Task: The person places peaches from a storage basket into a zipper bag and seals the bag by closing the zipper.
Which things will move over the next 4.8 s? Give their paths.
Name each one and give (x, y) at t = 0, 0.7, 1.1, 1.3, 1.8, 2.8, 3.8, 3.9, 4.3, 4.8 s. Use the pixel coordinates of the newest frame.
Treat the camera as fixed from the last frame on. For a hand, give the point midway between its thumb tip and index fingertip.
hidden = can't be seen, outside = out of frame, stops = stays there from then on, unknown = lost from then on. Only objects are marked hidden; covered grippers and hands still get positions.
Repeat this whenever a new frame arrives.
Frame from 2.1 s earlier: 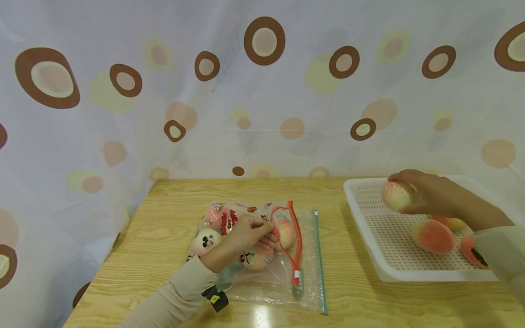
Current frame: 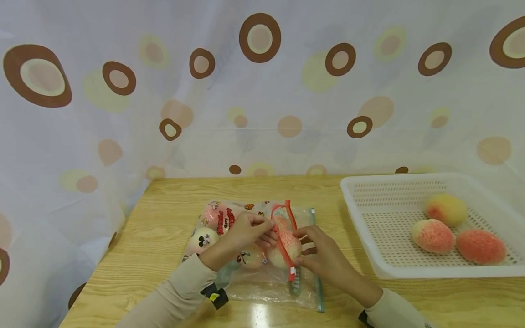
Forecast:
pale cream peach with pink speckles: (284, 251) (270, 260) (270, 261) (270, 262) (271, 262) stops
left hand: (283, 224) (287, 227) (287, 229) (289, 233) (295, 269) (294, 294) (294, 291) (293, 289) (292, 290) (295, 295)
right hand: (296, 245) (292, 249) (294, 249) (297, 247) (306, 207) (306, 203) (307, 279) (306, 282) (302, 283) (302, 290)

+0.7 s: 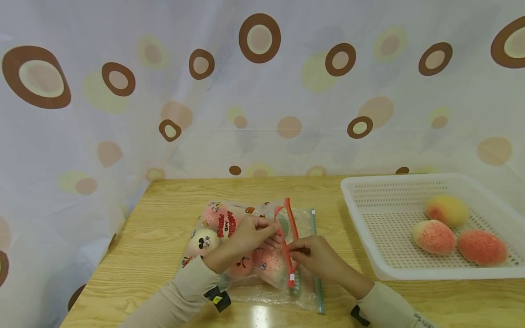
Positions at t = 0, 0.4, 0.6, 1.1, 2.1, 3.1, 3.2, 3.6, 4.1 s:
left hand: (287, 228) (287, 230) (289, 234) (296, 271) (294, 295) (294, 292) (293, 290) (292, 292) (295, 297)
right hand: (292, 250) (295, 250) (298, 248) (306, 208) (306, 203) (308, 280) (307, 284) (302, 285) (302, 291)

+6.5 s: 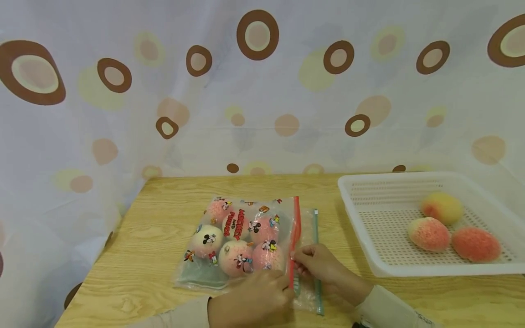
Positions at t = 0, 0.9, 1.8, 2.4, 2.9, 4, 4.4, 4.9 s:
Mickey Mouse zipper bag with red zipper: (243, 245) (245, 247) (244, 248) (247, 247) (247, 249) (245, 249) (240, 246) (217, 230)
pale cream peach with pink speckles: (268, 258) (268, 261) (268, 265) (270, 267) (271, 269) (270, 269) (268, 262) (245, 231)
left hand: (289, 297) (292, 302) (294, 309) (288, 269) (233, 189) (221, 203) (211, 206) (175, 218)
right hand: (298, 256) (302, 234) (303, 203) (308, 206) (306, 212) (308, 239) (309, 248) (309, 246)

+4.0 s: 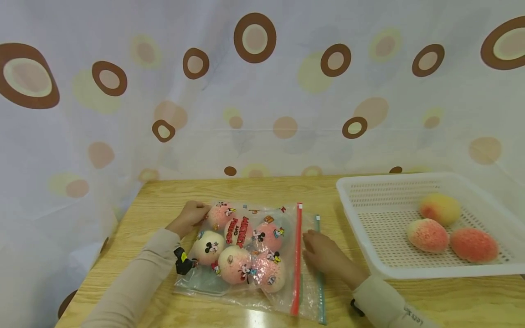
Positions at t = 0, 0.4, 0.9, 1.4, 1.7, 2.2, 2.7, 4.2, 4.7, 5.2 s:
Mickey Mouse zipper bag with red zipper: (244, 252) (239, 250) (215, 233) (208, 236) (205, 233) (198, 225) (173, 215) (171, 213) stops
green dinosaur zipper bag: (310, 282) (310, 282) (310, 282) (310, 282) (310, 282) (310, 282) (310, 282) hidden (259, 262) (259, 260)
pale cream peach with pink speckles: (269, 272) (267, 266) (243, 235) (238, 228) (239, 227) (233, 218) (201, 195) stops
left hand: (219, 206) (209, 210) (172, 222) (174, 220) (234, 235) (243, 234) (219, 203) (214, 211) (220, 214) (242, 222)

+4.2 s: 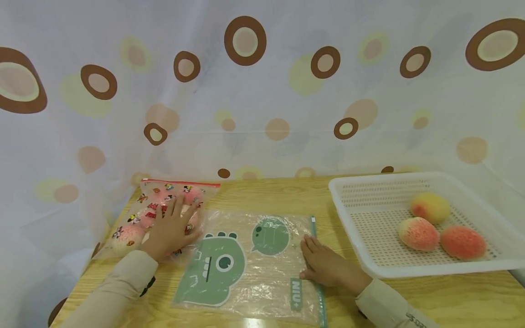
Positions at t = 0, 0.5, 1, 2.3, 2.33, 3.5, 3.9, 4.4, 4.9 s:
left hand: (208, 213) (214, 217) (236, 224) (308, 238) (309, 239) (312, 246) stops

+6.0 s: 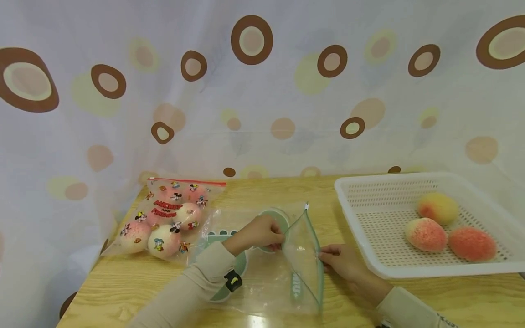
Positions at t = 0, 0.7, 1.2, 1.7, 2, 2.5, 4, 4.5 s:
left hand: (288, 239) (250, 223) (278, 225) (293, 232) (293, 232) (290, 229) (293, 231) (294, 234)
right hand: (323, 251) (323, 249) (319, 239) (319, 239) (319, 239) (321, 239) (367, 189) (401, 212)

